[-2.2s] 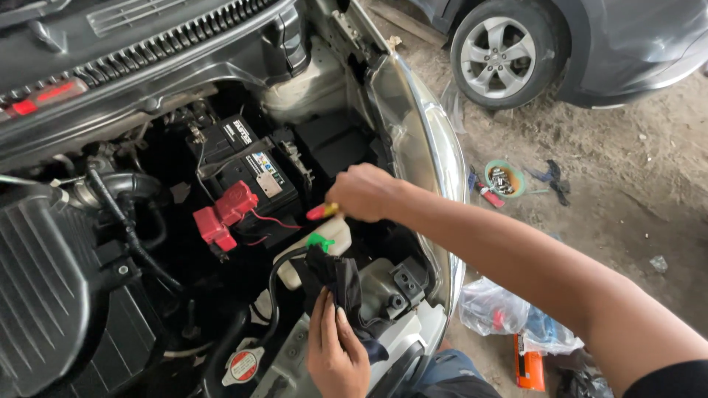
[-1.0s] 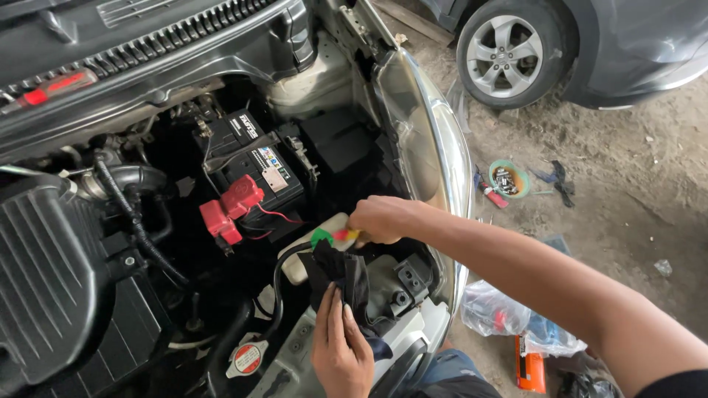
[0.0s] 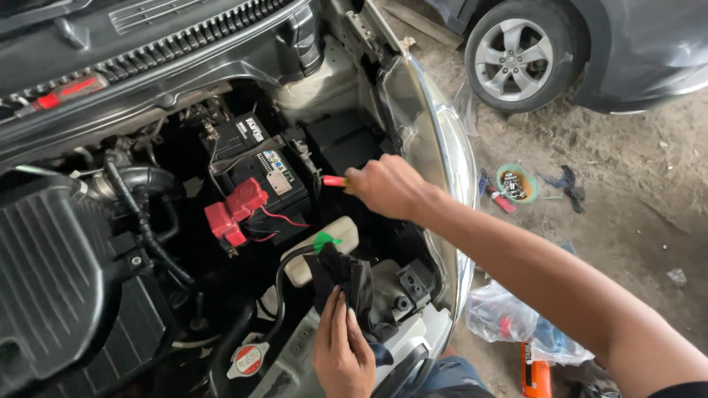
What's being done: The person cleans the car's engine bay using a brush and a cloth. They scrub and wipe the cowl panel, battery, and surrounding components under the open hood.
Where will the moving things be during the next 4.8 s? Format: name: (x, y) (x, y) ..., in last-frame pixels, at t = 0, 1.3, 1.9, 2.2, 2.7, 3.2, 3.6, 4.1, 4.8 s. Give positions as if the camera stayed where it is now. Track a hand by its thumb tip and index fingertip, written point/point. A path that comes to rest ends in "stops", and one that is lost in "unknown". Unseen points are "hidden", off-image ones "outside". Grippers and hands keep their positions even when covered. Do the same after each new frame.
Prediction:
yellow paintbrush with red handle tip: (343, 182) (416, 126) (413, 124) (415, 122) (420, 122) (420, 125) (420, 127) (323, 108) (239, 100)
dark cloth: (346, 287) (390, 166) (380, 159) (382, 173) (383, 151) (399, 226) (404, 231) (274, 245) (218, 159)
left hand: (350, 315)/(344, 298) (389, 168)/(380, 168) (381, 162)/(377, 166) (396, 182)/(388, 176) (411, 158)/(394, 155) (453, 240)/(417, 251) (431, 249)/(410, 260) (272, 257)/(262, 249) (208, 153)/(204, 164)
right hand: (348, 194)/(360, 186) (412, 141)/(400, 129) (410, 143)/(399, 129) (411, 141)/(401, 128) (417, 143)/(407, 124) (414, 144)/(408, 126) (414, 140)/(410, 127) (328, 113)/(316, 106) (232, 111)/(228, 113)

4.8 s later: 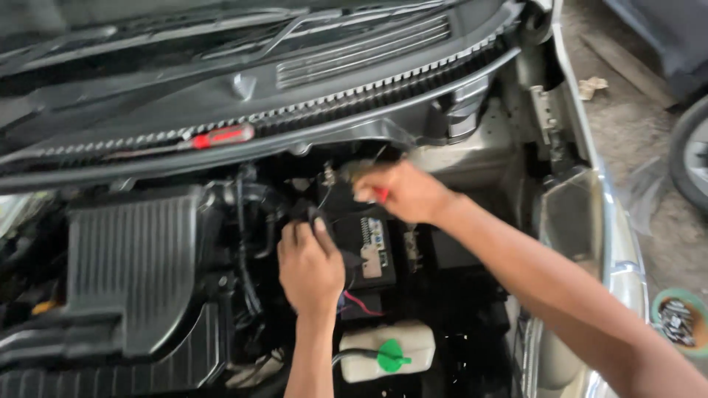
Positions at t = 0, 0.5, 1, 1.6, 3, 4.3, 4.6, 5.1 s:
yellow paintbrush with red handle tip: (367, 184) (363, 188) (351, 195) (357, 202) (368, 233) (445, 188) (446, 187) (452, 180)
dark cloth: (324, 230) (325, 231) (324, 238) (322, 238) (317, 233) (362, 217) (379, 245) (350, 161)
left hand: (317, 222)/(309, 230) (317, 225)/(309, 231) (313, 227)/(309, 234) (313, 227)/(310, 237) (299, 234)/(306, 237) (431, 238)/(368, 220) (423, 289)/(394, 265) (381, 187)/(374, 172)
right hand: (355, 194)/(351, 193) (348, 208)/(344, 204) (345, 215)/(340, 211) (352, 217)/(348, 215) (356, 241)/(350, 243) (440, 197)/(435, 189) (441, 197)/(436, 186) (443, 189)/(438, 175)

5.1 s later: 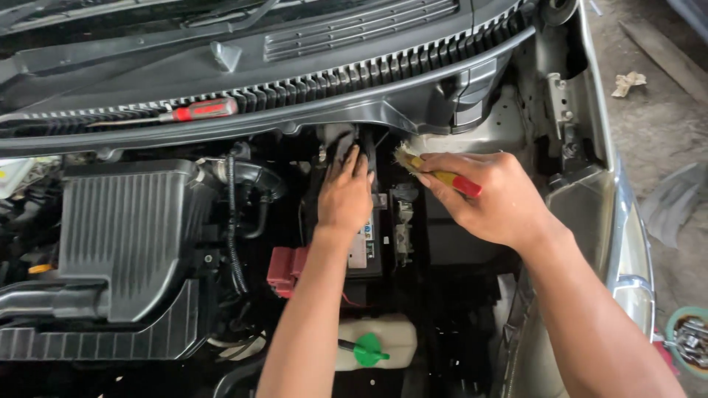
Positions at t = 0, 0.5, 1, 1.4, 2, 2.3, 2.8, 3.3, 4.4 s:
yellow paintbrush with red handle tip: (437, 172) (439, 171) (445, 165) (447, 168) (467, 170) (449, 194) (446, 207) (455, 211) (486, 200)
dark cloth: (342, 146) (346, 146) (352, 146) (350, 148) (363, 213) (367, 220) (371, 217) stops
left hand: (372, 176)/(367, 159) (390, 163)/(360, 151) (385, 164)/(364, 156) (384, 163)/(361, 155) (360, 250)/(369, 220) (369, 260)/(378, 242) (374, 258)/(382, 239) (378, 256)/(384, 239) (378, 259)/(387, 238)
right hand: (426, 182)/(423, 167) (428, 179)/(424, 164) (433, 176)/(429, 160) (434, 176)/(431, 159) (457, 182)/(452, 170) (454, 199)/(439, 193) (458, 220)/(438, 223) (456, 222)/(444, 226) (504, 215)/(495, 215)

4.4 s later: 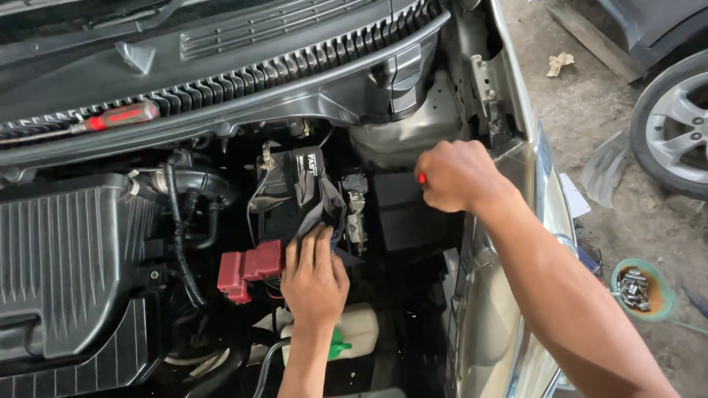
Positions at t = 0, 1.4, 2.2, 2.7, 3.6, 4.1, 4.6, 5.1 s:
yellow paintbrush with red handle tip: (421, 179) (432, 124) (427, 130) (365, 182) (420, 145) (404, 137) (402, 134) (295, 330)
dark cloth: (315, 209) (427, 167) (378, 174) (387, 234) (340, 147) (361, 174) (341, 271) (227, 384)
left hand: (322, 249)/(329, 227) (451, 209)/(451, 178) (420, 212)/(396, 179) (395, 263)/(402, 246) (368, 169)/(352, 162) (383, 198)/(367, 189) (333, 305)/(327, 290) outside/(219, 395)
right hand: (438, 191)/(432, 193) (428, 134)/(418, 128) (424, 143)/(416, 136) (374, 187)/(357, 187) (414, 156)/(401, 148) (411, 147)/(404, 140) (402, 141)/(398, 138) (286, 350)/(290, 333)

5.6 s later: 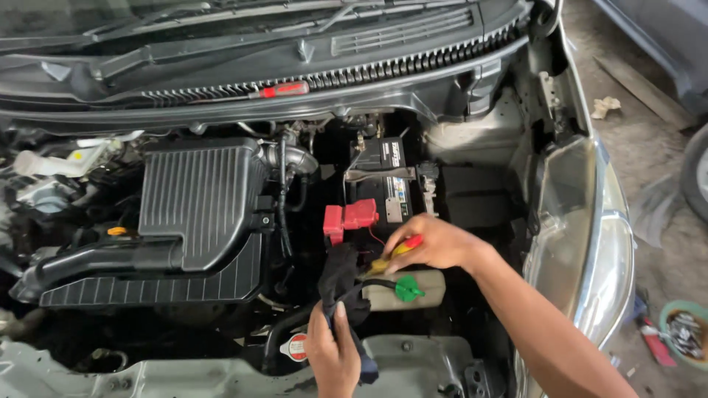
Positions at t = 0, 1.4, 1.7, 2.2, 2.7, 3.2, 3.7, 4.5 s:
yellow paintbrush with red handle tip: (393, 255) (397, 245) (401, 252) (413, 259) (447, 287) (442, 339) (417, 362) (425, 346)
dark cloth: (343, 290) (362, 306) (359, 306) (358, 311) (357, 309) (337, 313) (327, 317) (330, 325)
left hand: (339, 315)/(334, 304) (361, 323)/(353, 308) (360, 324)/(354, 310) (359, 325)/(350, 312) (359, 326)/(351, 311) (336, 331)/(327, 320) (325, 334)/(316, 324) (325, 340)/(323, 333)
right hand: (388, 268)/(390, 260) (372, 242)/(410, 258) (377, 245)/(402, 267) (387, 256)/(402, 272) (423, 273)/(461, 297) (407, 345)/(406, 331) (392, 360)/(394, 352) (401, 357)/(416, 341)

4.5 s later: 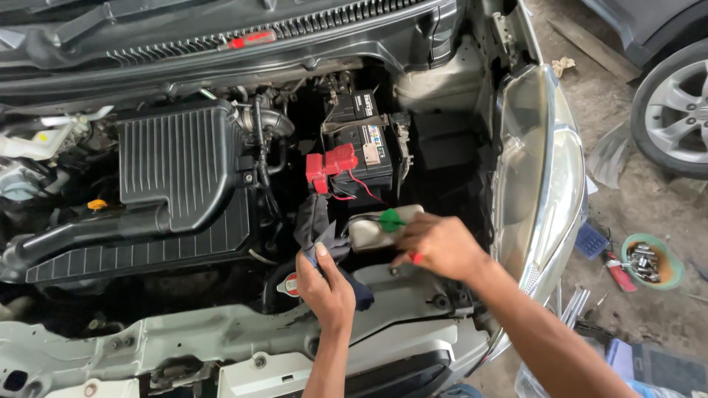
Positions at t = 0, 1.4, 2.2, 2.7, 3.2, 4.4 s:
yellow paintbrush with red handle tip: (410, 254) (497, 194) (468, 201) (460, 205) (460, 209) (471, 207)
dark cloth: (323, 239) (404, 198) (388, 200) (381, 202) (365, 206) (368, 220)
left hand: (319, 251)/(317, 249) (427, 212)/(411, 206) (377, 196)/(366, 210) (381, 212)/(372, 207) (359, 234)/(358, 229) (407, 231)/(405, 238)
right hand: (390, 265)/(403, 254) (475, 190)/(472, 186) (451, 196)/(451, 193) (442, 204)/(446, 199) (441, 208)/(445, 200) (453, 200)/(455, 195)

